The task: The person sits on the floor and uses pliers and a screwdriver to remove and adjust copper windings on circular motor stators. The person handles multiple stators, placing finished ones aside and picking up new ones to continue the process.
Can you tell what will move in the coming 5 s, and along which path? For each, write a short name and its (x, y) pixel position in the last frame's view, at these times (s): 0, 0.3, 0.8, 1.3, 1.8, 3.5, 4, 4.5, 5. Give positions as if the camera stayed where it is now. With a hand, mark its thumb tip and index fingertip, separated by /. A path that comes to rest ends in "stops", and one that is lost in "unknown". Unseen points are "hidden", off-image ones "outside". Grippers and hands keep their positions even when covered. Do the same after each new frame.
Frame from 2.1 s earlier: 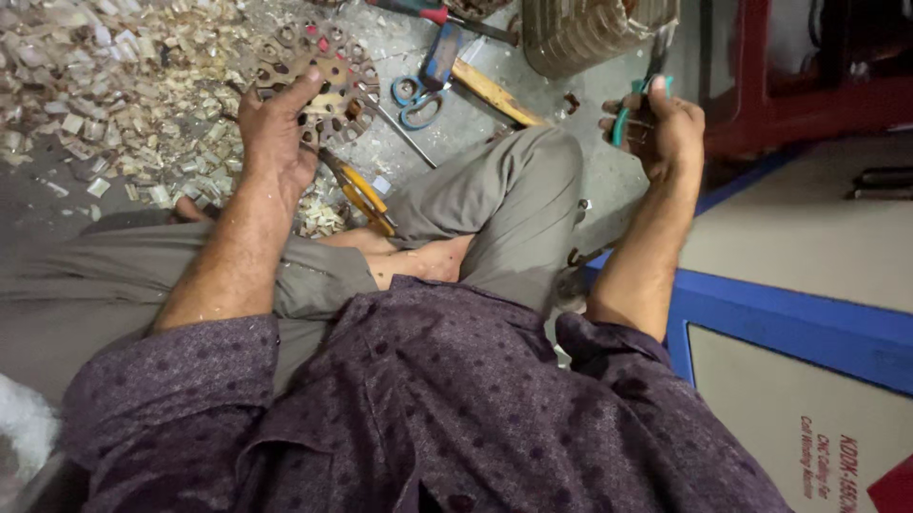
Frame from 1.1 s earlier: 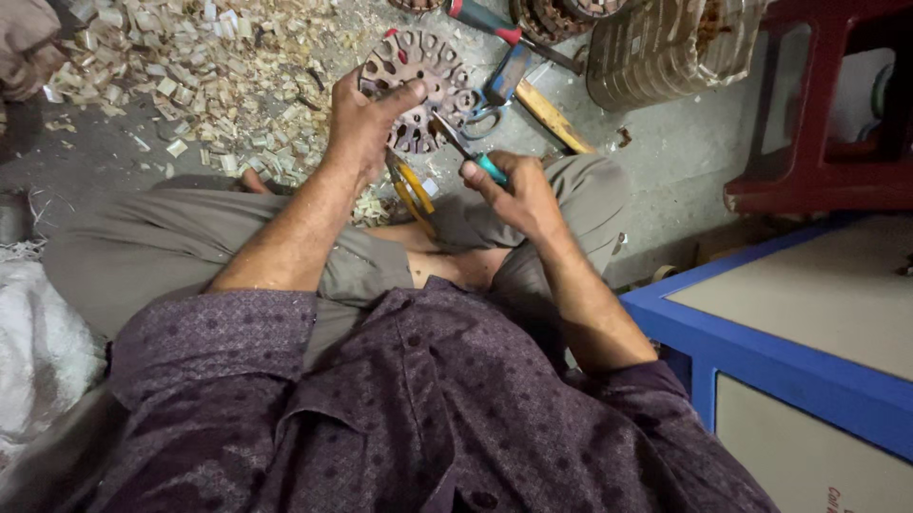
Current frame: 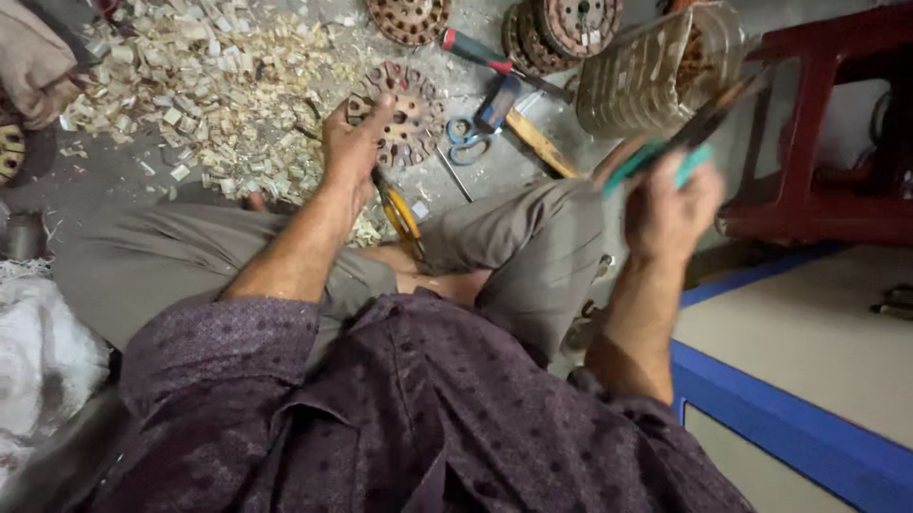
bare slotted metal stator disc: (395, 114) (389, 113) (415, 117) (382, 106) (378, 121) (394, 109) (399, 106) (413, 101) (420, 104)
teal-handled pliers: (682, 143) (704, 111) (656, 187) (627, 194) stops
left hand: (389, 103)/(384, 102) (386, 103)/(374, 105) (417, 129)/(405, 111) (382, 128)/(354, 107) (379, 134)/(355, 127) (374, 132)/(384, 102) (366, 131)/(374, 103) (365, 126)/(354, 85) (373, 154)/(368, 124)
right hand: (667, 163)/(643, 176) (705, 142)/(711, 141) (633, 188)/(635, 199) (603, 158)/(617, 152) (699, 75)/(727, 48) (719, 80)/(731, 62) (473, 116)/(484, 82) (436, 104)/(441, 85) (439, 101)/(447, 83)

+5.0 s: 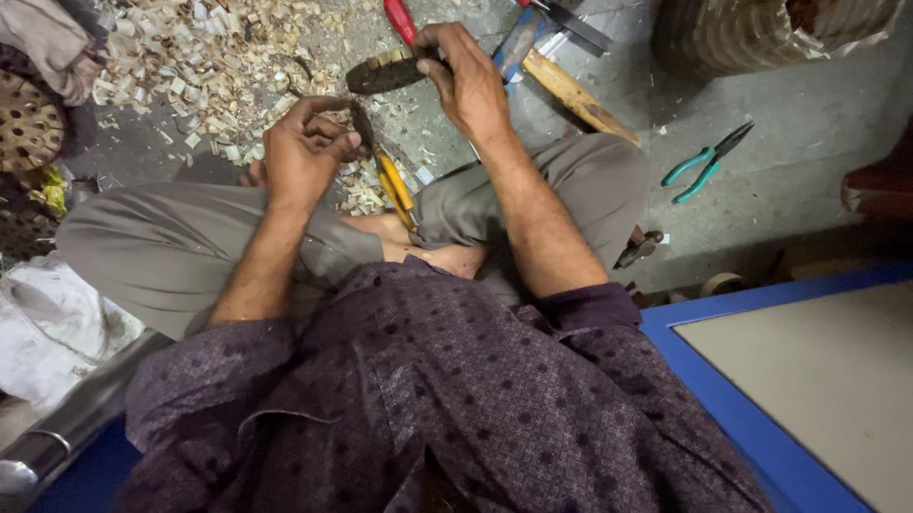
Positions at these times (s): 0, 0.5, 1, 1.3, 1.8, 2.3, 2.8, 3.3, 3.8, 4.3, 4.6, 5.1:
bare slotted metal stator disc: (394, 71) (397, 72) (392, 86) (355, 76) (383, 75) (366, 82) (363, 79) (370, 77) (394, 62) (382, 68) stops
left hand: (353, 135)/(343, 101) (325, 62)/(325, 45) (614, 69)/(595, 67) unknown
right hand: (420, 63)/(423, 39) (426, 70)/(434, 42) (430, 93)/(429, 69) (425, 92)/(428, 64) (405, 63)/(409, 34) (397, 61)/(397, 36) (390, 52)/outside (391, 76)/(408, 25) (414, 52)/(418, 21) (412, 67)/(409, 24) stops

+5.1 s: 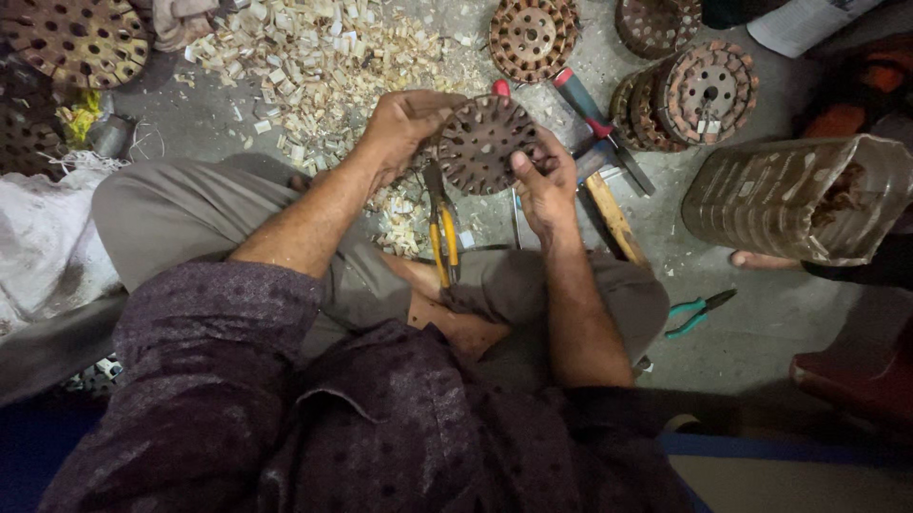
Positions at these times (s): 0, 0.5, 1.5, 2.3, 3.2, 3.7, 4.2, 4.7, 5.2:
bare slotted metal stator disc: (486, 144) (491, 140) (465, 150) (458, 154) (461, 153) (460, 151) (460, 149) (473, 152) (481, 114)
left hand: (446, 117)/(454, 101) (449, 114)/(462, 91) (460, 121)/(459, 125) (467, 131)/(466, 127) (463, 126)/(456, 121) (462, 125)/(459, 119) (460, 137)/(462, 117) (467, 139)/(473, 109) (437, 100)/(449, 101)
right hand: (516, 159)/(520, 122) (519, 154)/(530, 120) (475, 146)/(481, 128) (471, 148)/(484, 145) (493, 141)/(498, 135) (472, 154)/(481, 146) (566, 133)/(574, 138) (891, 199)/outside (500, 182)/(518, 163)

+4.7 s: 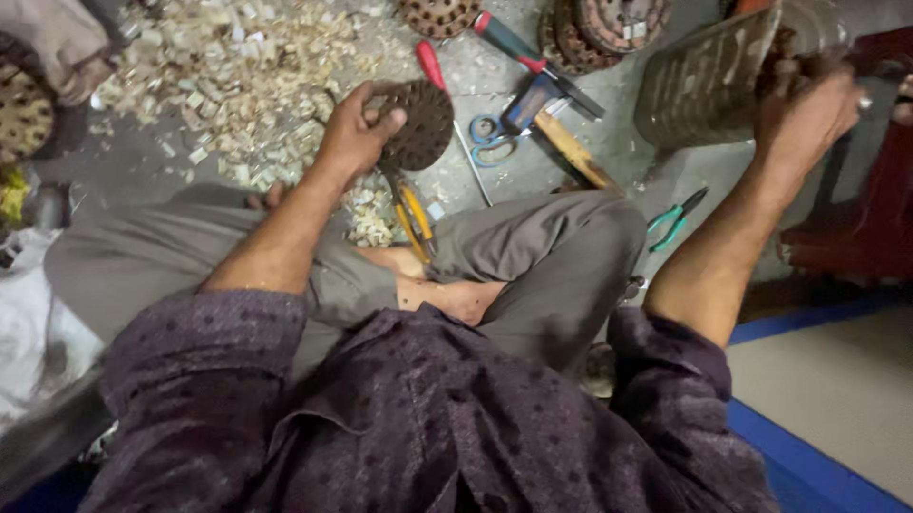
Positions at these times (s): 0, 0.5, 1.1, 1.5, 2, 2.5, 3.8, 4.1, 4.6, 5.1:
bare slotted metal stator disc: (414, 125) (410, 83) (402, 74) (403, 77) (393, 69) (402, 78) (404, 78) (404, 84) (399, 83) (394, 83)
left hand: (404, 114)/(400, 83) (363, 81)/(375, 80) (363, 76)/(374, 76) (369, 78)/(377, 79) (358, 75)/(363, 69) (364, 75)/(371, 70) (379, 87)/(384, 90) (376, 81)/(379, 82) (354, 76)/(361, 70) (345, 77)/(359, 70)
right hand: (791, 58)/(816, 59) (448, 144)/(459, 122) (410, 132)/(411, 113) (409, 135)/(420, 121) (555, 134)/(550, 137) (412, 134)/(406, 107) (400, 127)/(392, 88) (443, 114)/(456, 87) (869, 76)/(903, 66) (485, 137)/(489, 98)

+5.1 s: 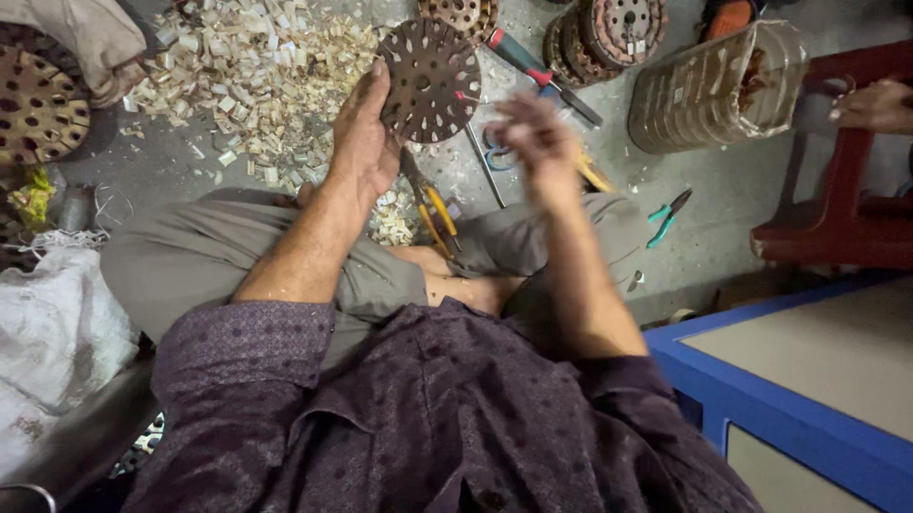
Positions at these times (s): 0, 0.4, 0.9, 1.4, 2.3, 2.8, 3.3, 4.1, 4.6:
bare slotted metal stator disc: (427, 80) (413, 75) (413, 85) (417, 120) (526, 36) hidden hidden hidden hidden
copper-wound stator disc: (459, 10) (459, 10) (459, 10) (459, 10) (459, 10) (459, 10) (459, 10) (406, 71) (398, 75)
left hand: (382, 73)/(390, 67) (365, 69)/(376, 66) (380, 68)/(381, 76) (428, 97)/(398, 95) (398, 50)/(389, 44) (406, 47)/(401, 46) (403, 43)/(396, 40) (409, 73)/(390, 45) (403, 92)/(383, 47)
right hand: (514, 133)/(517, 96) (468, 137)/(465, 116) (428, 140)/(435, 152) (383, 170)/(427, 68) (505, 80)/outside unknown

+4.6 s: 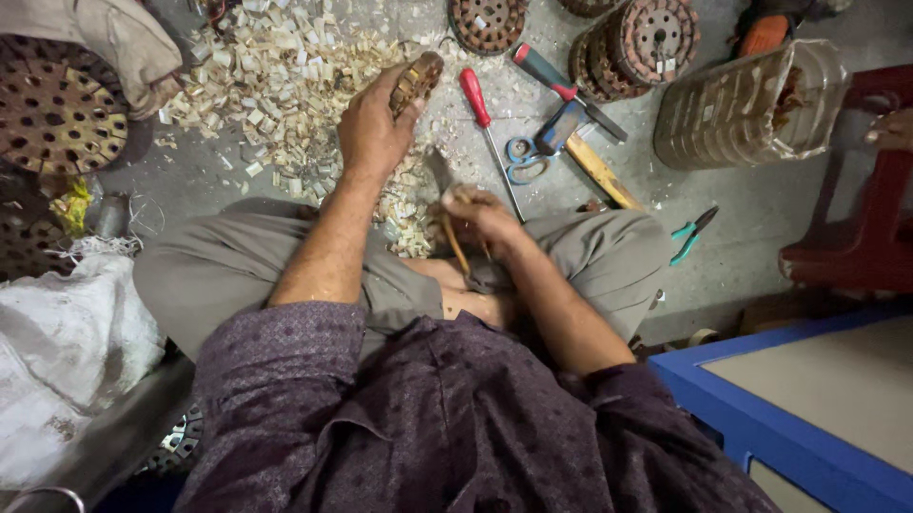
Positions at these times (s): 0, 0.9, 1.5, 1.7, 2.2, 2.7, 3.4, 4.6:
copper-wound stator disc: (414, 88) (419, 105) (414, 102) (416, 100) (418, 98) (422, 99) stops
yellow-handled pliers: (455, 214) (453, 160) (444, 159) (446, 155) (457, 155) (453, 154) stops
left hand: (420, 106)/(402, 63) (417, 122)/(418, 89) (411, 119)/(411, 86) (412, 119)/(410, 85) (413, 116)/(409, 83) (409, 120)/(411, 84) (414, 122)/(410, 79) (407, 126)/(418, 86)
right hand: (448, 199)/(443, 203) (454, 187)/(455, 161) (426, 175)/(449, 171) (424, 170)/(452, 171) (447, 170)/(448, 178) (449, 177)/(449, 159) (430, 162)/(454, 166) (434, 167)/(456, 172)

